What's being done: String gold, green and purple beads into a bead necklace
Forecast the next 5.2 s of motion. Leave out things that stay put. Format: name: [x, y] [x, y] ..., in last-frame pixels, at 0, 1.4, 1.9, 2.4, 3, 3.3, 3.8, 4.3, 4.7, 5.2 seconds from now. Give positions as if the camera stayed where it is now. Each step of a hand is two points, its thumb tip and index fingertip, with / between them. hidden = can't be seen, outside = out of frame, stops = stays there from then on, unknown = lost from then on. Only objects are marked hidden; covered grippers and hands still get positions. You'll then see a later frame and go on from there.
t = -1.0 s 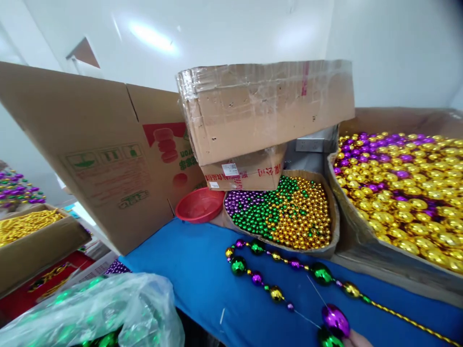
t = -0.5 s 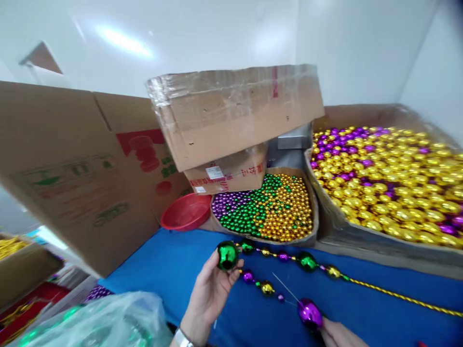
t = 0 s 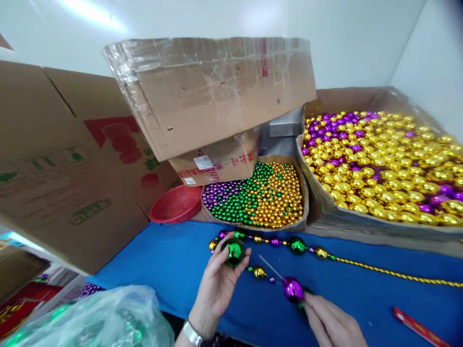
gold, green and purple bead necklace: [260, 273] [256, 254] [283, 257] stops
large green bead: [233, 252] [290, 298] [262, 264] [262, 262] [277, 274] [276, 269] [284, 272] [310, 268] [322, 263] [308, 262]
medium purple bead: [293, 289] hidden [318, 307] [309, 313] [298, 300] [303, 299] [303, 297] [325, 295] [339, 291] [326, 290]
long thin beading needle: [272, 269] hidden [294, 281] [284, 288] [288, 289] [290, 285] [270, 255] [300, 249] [312, 242] [294, 240]
left hand: [228, 247]/[231, 233] [296, 295]/[286, 273] [256, 258]/[260, 255] [261, 258]/[260, 252] [291, 286]/[272, 258] [290, 278]/[272, 254] [274, 262]/[279, 254] [281, 211]/[283, 210] [289, 207]/[287, 205] [282, 222]/[286, 223]

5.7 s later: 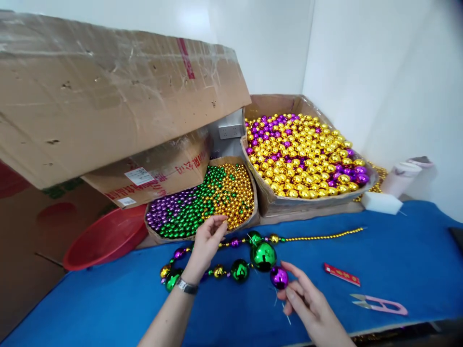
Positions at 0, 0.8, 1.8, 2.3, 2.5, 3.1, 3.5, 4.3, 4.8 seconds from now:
gold, green and purple bead necklace: [219, 272] [219, 272] [219, 272] [219, 272] [219, 272] [220, 261] [212, 268] [212, 263] [192, 288]
large green bead: [263, 256] [269, 252] [264, 252] [264, 254] [265, 252] [296, 264] [296, 280] [266, 277] [253, 270]
medium purple bead: [279, 277] [284, 271] [282, 270] [282, 271] [283, 269] [292, 271] [283, 264] hidden hidden
small gold bead: hidden hidden [245, 225] [250, 227] [253, 232] [295, 253] [288, 262] [280, 274] [267, 267]
long thin beading needle: [250, 239] [257, 234] [253, 238] [253, 238] [256, 238] [280, 215] [287, 230] [349, 221] [358, 217]
left hand: [226, 224]/[228, 220] [217, 207]/[218, 207] [243, 222]/[245, 219] [248, 226]/[247, 224] [256, 233]/[252, 226] [283, 223]/[284, 224] [278, 221]/[276, 213] [278, 292]/[264, 264] [258, 286]/[250, 255]
right hand: [291, 285]/[284, 265] [295, 278]/[288, 261] [292, 278]/[283, 261] [293, 281]/[283, 263] [294, 278]/[286, 260] [305, 259]/[296, 241] [302, 251]/[296, 260] [349, 242]/[346, 246] [356, 238]/[352, 239]

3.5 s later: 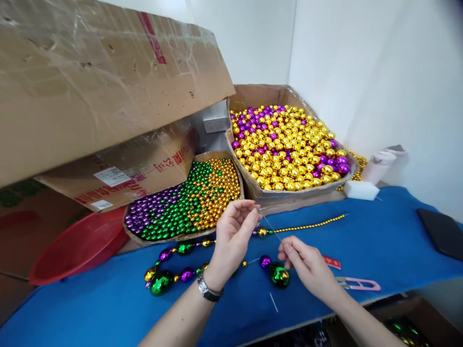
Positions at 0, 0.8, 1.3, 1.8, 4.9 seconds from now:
gold, green and purple bead necklace: [187, 276] [197, 265] [174, 294] [193, 294] [230, 268]
large green bead: [279, 276] [254, 272] [241, 267] [266, 272] [285, 258]
medium purple bead: [265, 262] hidden hidden [247, 280] [268, 262]
small gold bead: [272, 259] [266, 268] [254, 263] [278, 267] hidden
long thin beading needle: [271, 227] [331, 212] [338, 207] [368, 199] [291, 227]
left hand: [260, 218]/[258, 211] [265, 286]/[251, 259] [245, 282]/[238, 252] [240, 294]/[243, 270] [269, 191]/[270, 187]
right hand: [286, 246]/[281, 254] [331, 232]/[328, 236] [337, 228]/[333, 228] [358, 217]/[360, 218] [312, 254]/[304, 252]

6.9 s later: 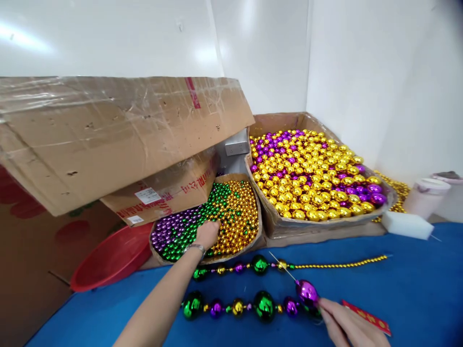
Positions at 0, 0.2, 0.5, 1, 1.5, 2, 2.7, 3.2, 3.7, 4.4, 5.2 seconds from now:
gold, green and purple bead necklace: [238, 307] [238, 307] [238, 307] [238, 307] [238, 307] [238, 307] [243, 302] [243, 302] [252, 264] [244, 264] [243, 268]
large green bead: [311, 308] [311, 308] [311, 308] [311, 308] [311, 308] [311, 308] [311, 308] [311, 308] [321, 297] [323, 289] [308, 298]
medium purple bead: [291, 307] [291, 307] [291, 307] [291, 307] [291, 307] [291, 307] [291, 307] [291, 307] [293, 297] [296, 283] hidden
medium purple bead: hidden [307, 294] [311, 297] [344, 287] [332, 309] [337, 316] [345, 326] [341, 320] [337, 313] [341, 317] [309, 324]
small green bead: hidden [235, 226] [263, 251] [280, 253] [286, 258] [289, 266] hidden hidden hidden [331, 313] [299, 318]
long thin beading needle: hidden [286, 269] [292, 273] [331, 260] [315, 283] [322, 288] [372, 320] outside outside [455, 307] [455, 307]
left hand: [225, 227]/[223, 225] [235, 227]/[237, 224] [262, 250]/[263, 246] [278, 253]/[279, 247] [283, 257]/[283, 253] [293, 271]/[288, 260] [348, 322]/[358, 329] [351, 310]/[355, 326] [337, 272]/[339, 281] [313, 245]/[316, 253] [308, 268]/[304, 278]

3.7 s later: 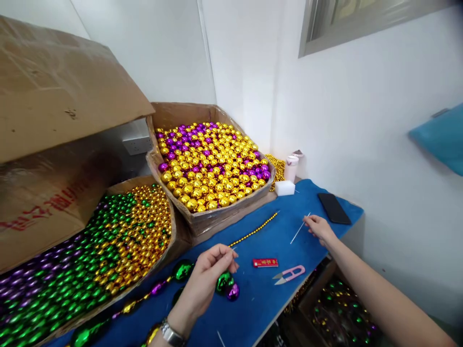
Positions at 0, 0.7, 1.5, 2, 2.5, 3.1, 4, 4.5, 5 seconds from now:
gold, green and purple bead necklace: [158, 289] [155, 291] [144, 303] [142, 305] [136, 310] [119, 329] [142, 305] stops
large green bead: [224, 283] [223, 275] [213, 292] [209, 296] hidden hidden hidden hidden outside
medium purple bead: [210, 292] [207, 281] hidden hidden hidden hidden hidden hidden hidden
medium purple bead: [232, 291] [230, 296] [211, 319] [207, 325] [199, 323] [199, 320] [198, 314] [199, 320] outside
small green bead: hidden [223, 298] [202, 320] [198, 325] hidden hidden hidden hidden hidden
long thin beading needle: [300, 229] [297, 239] stops
left hand: [233, 254]/[235, 260] [210, 240]/[215, 246] [209, 264]/[208, 275] [219, 265]/[216, 277] [217, 264]/[216, 273] [222, 258]/[221, 269] [214, 274]/[210, 288] [211, 276]/[213, 277] [212, 303]/[213, 258]
right hand: [302, 218]/[303, 217] [274, 216]/[274, 211] [227, 254]/[225, 258] [218, 262]/[198, 258] [226, 255]/[230, 269] [207, 166]/[224, 191] [220, 283]/[223, 282] [226, 303]/[234, 308] [216, 265]/[199, 247]

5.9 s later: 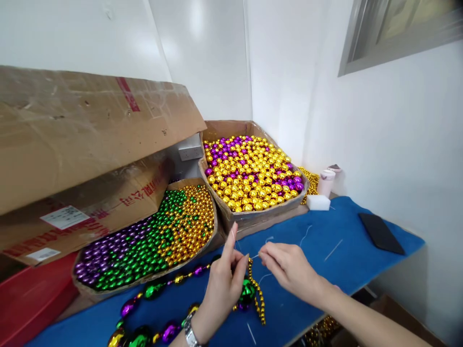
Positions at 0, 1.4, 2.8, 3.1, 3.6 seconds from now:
large green bead: [246, 292] [243, 272] [254, 282] [254, 287] [254, 278]
medium purple bead: [244, 304] [242, 263] [257, 271] [257, 277] [259, 262]
left hand: [246, 256]/[233, 225] [233, 263]/[233, 277] [229, 254]/[234, 269] [232, 253]/[232, 276] [244, 233]/[255, 243]
right hand: [261, 259]/[261, 269] [265, 266]/[265, 280] [270, 258]/[271, 269] [270, 258]/[270, 267] [282, 249]/[282, 260]

